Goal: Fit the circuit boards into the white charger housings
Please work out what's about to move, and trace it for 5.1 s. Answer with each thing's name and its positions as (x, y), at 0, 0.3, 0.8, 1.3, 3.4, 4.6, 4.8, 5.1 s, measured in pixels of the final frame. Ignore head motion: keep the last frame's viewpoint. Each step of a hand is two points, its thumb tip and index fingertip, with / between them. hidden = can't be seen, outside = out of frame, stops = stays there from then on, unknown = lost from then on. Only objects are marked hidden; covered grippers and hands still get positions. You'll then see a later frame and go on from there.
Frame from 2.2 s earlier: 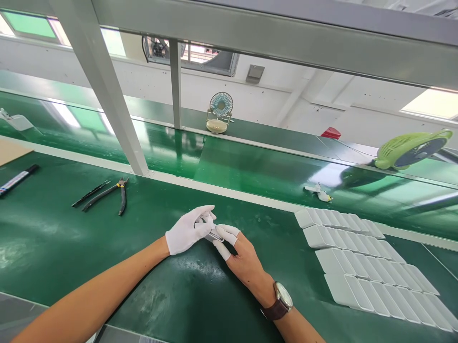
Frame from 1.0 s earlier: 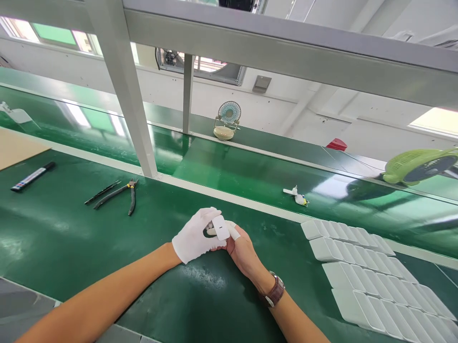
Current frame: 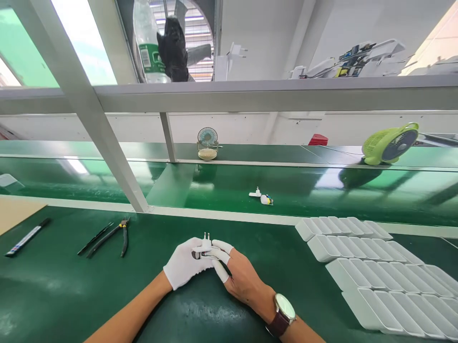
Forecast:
white charger housing with plug cap and board: (206, 250) (195, 218) (187, 190) (85, 188) stops
white charger housing: hidden hidden hidden hidden (326, 275) (211, 242) stops
circuit board with white plug cap: (264, 198) (264, 198) (264, 198) (264, 198) hidden (259, 264) (257, 266) (253, 269)
left hand: (214, 259)/(210, 247) (192, 215)/(190, 210) (187, 197)/(183, 191) (227, 214)/(230, 202) (314, 279)/(309, 282) (212, 249)/(210, 247) (212, 252)/(211, 229) (213, 253)/(208, 225)
right hand: (218, 260)/(207, 247) (216, 259)/(209, 246) (214, 264)/(210, 253) (219, 278)/(214, 263) (227, 264)/(224, 268) (264, 245)/(259, 234) (272, 263)/(249, 240) (260, 279)/(244, 242)

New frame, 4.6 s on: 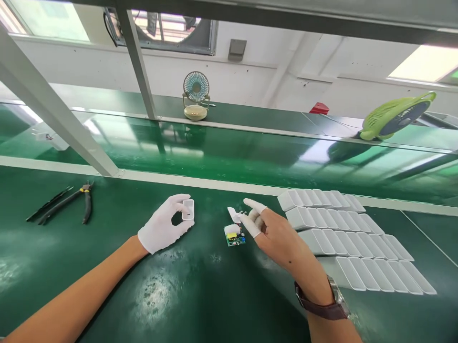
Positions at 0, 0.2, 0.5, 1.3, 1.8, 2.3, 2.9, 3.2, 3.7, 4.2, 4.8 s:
white charger housing: (188, 211) (187, 212) (188, 211) (190, 211) (191, 221) (192, 223) (192, 227) (193, 227) (192, 227) (200, 232) (196, 231)
circuit board with white plug cap: (235, 233) (233, 234) (229, 235) (227, 232) (214, 221) (207, 225) (205, 228) (205, 228) (204, 228) (208, 238) (193, 218)
left hand: (187, 218)/(186, 215) (188, 220)/(188, 197) (189, 221)/(185, 193) (193, 225)/(187, 197) (193, 231)/(194, 204) (194, 230)/(195, 203) (195, 232)/(198, 209) (195, 233)/(199, 211) (194, 233)/(199, 211) (200, 237)/(205, 223) (193, 224)/(198, 220)
right hand: (243, 215)/(240, 203) (248, 231)/(229, 209) (234, 244)/(223, 210) (236, 237)/(229, 227) (222, 231)/(214, 208) (217, 235)/(209, 217) (212, 238)/(207, 216) (212, 238)/(205, 215) (211, 237)/(204, 215) (204, 245)/(210, 214) (207, 239)/(195, 225)

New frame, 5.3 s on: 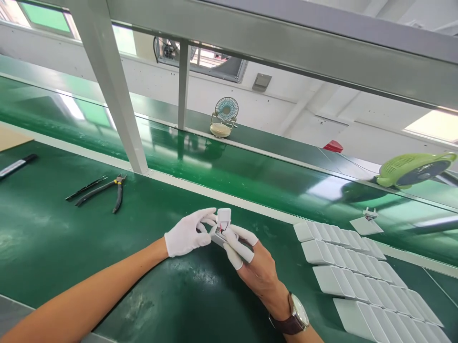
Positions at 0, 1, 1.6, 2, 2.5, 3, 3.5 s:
white charger housing: (220, 237) (214, 239) (210, 235) (218, 237) (222, 239) (216, 234) (198, 209)
circuit board with white plug cap: (223, 221) (224, 227) (228, 225) (252, 221) (249, 220) (245, 220) (219, 215)
left hand: (217, 237)/(217, 209) (210, 237)/(210, 201) (216, 232)/(214, 209) (222, 248)/(228, 222) (223, 244)/(230, 223) (218, 241)/(219, 211) (212, 216)/(207, 207)
right hand: (231, 244)/(222, 233) (226, 243)/(215, 233) (220, 244)/(213, 232) (236, 228)/(226, 229) (233, 230)/(221, 234) (232, 234)/(225, 225) (230, 243)/(231, 226)

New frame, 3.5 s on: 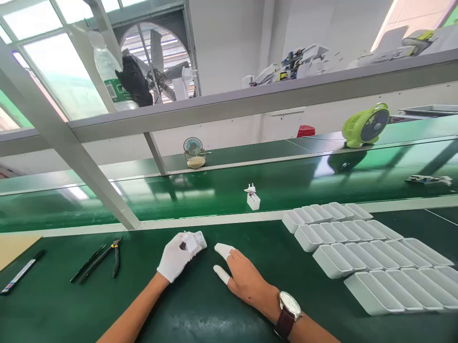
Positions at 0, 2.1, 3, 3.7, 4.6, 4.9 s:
white charger housing: (195, 243) (59, 212) stops
circuit board with white plug cap: (189, 240) (58, 208) stops
left hand: (199, 245)/(194, 238) (217, 228)/(221, 230) (219, 237)/(218, 232) (203, 233)/(207, 232) (211, 242)/(214, 243) (212, 244)/(215, 246)
right hand: (219, 265)/(214, 247) (215, 271)/(216, 268) (220, 260)/(211, 264) (216, 263)/(205, 256) (222, 269)/(212, 266) (218, 262)/(208, 263)

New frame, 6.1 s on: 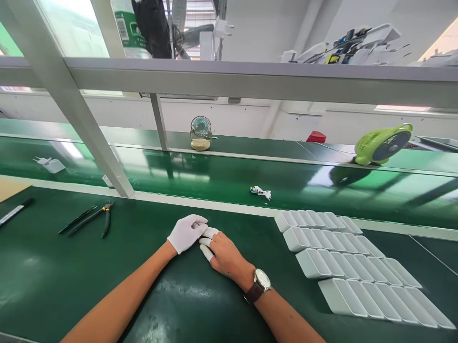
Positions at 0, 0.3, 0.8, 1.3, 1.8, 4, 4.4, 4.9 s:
white charger housing: hidden hidden hidden hidden hidden (233, 206) (180, 221) (183, 226)
circuit board with white plug cap: (258, 191) (258, 191) (258, 191) (258, 191) (258, 191) hidden (216, 227) (212, 228)
left hand: (204, 226)/(206, 222) (199, 222)/(202, 216) (197, 219)/(200, 208) (201, 222)/(202, 214) (204, 214)/(205, 208) (227, 214)/(230, 217) (177, 221)/(178, 225) (182, 235)/(182, 215)

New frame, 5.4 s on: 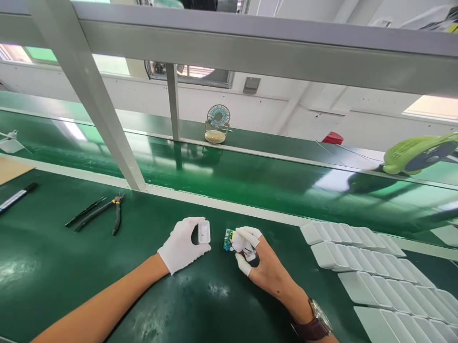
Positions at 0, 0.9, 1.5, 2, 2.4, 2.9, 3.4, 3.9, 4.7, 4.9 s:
white charger housing: (204, 232) (191, 221) (192, 224) (201, 239) (208, 249) (205, 249) (206, 255) (206, 256) (207, 256) (205, 249)
circuit board with white plug cap: (234, 241) (236, 235) (237, 233) (233, 241) (222, 254) (221, 253) (217, 257) (218, 258) (218, 258) (224, 252)
left hand: (204, 244)/(202, 218) (196, 227)/(191, 204) (197, 230)/(192, 201) (211, 249)/(207, 234) (219, 266)/(214, 225) (209, 253)/(212, 238) (210, 255)/(213, 242) (211, 255)/(213, 244) (213, 251)/(214, 241) (211, 253)/(211, 236)
right hand: (242, 252)/(235, 228) (242, 247)/(243, 223) (242, 244)/(245, 221) (241, 253)/(239, 232) (232, 266)/(228, 243) (229, 265)/(227, 242) (227, 267)/(221, 246) (226, 271)/(221, 245) (226, 270)/(220, 245) (232, 264)/(228, 240)

